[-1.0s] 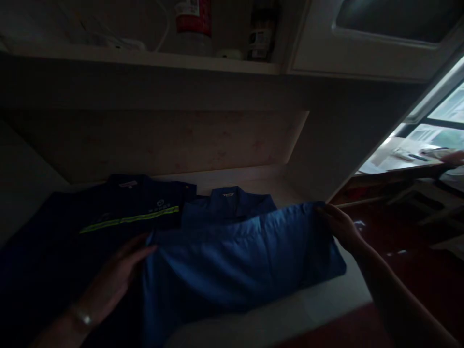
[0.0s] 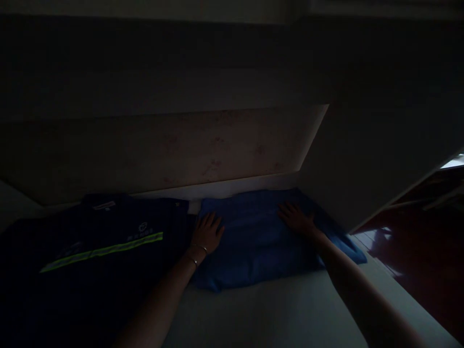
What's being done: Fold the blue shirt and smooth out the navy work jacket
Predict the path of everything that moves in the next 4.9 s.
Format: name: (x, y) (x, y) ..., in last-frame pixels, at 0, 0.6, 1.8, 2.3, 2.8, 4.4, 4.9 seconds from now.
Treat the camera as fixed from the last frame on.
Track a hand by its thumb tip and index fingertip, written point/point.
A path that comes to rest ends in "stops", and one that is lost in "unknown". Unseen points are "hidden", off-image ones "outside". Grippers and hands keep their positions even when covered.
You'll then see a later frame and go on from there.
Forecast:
light blue work shirt: (265, 237) (266, 238) (278, 239) stops
navy jacket with thin reflective stripe: (87, 295) (87, 295) outside (153, 321) (178, 331) (171, 330) (175, 322)
left hand: (223, 228)/(221, 218) (163, 333)/(168, 304) unknown
right hand: (279, 214)/(276, 205) (267, 216)/(261, 206) (141, 267)/(136, 273) (195, 211)/(202, 210) (254, 227)/(263, 216) (227, 233)/(230, 222) (248, 222)/(259, 218)

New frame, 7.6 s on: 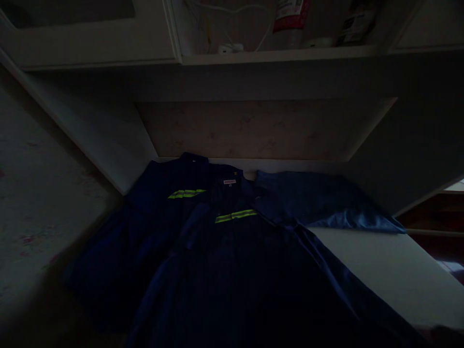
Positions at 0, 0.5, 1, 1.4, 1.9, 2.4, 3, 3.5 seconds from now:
navy jacket with thin reflective stripe: hidden (235, 218) (234, 220) (237, 218) (246, 215) (265, 225) (279, 211) (320, 195)

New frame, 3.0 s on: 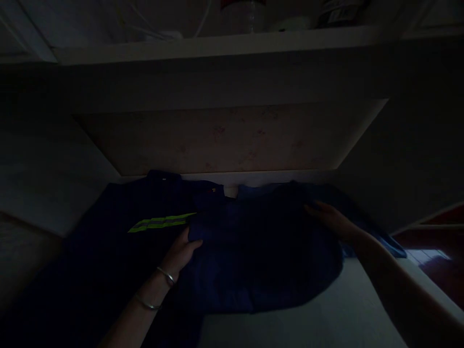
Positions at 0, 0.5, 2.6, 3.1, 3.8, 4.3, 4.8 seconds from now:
navy jacket with thin reflective stripe: (261, 251) (309, 220) (334, 223) stops
navy jacket with wide reflective stripe: (127, 266) (127, 266) (211, 286) (209, 278) (206, 268) (205, 272) (207, 276)
left hand: (205, 240)/(203, 226) (262, 227)/(257, 210) (180, 243)/(178, 234) unknown
right hand: (304, 206)/(300, 204) (344, 196)/(353, 185) (281, 205)/(281, 201) unknown

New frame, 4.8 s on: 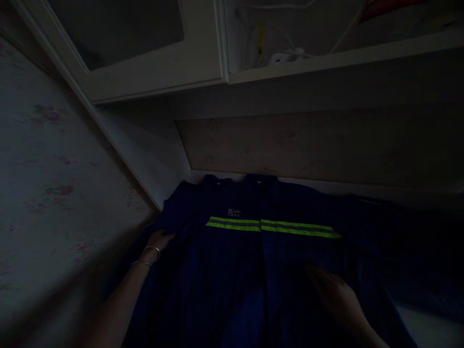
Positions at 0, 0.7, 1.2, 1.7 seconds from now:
left hand: (174, 231)/(170, 233) (205, 207)/(208, 208) (233, 222)/(229, 211) (233, 221)/(230, 211)

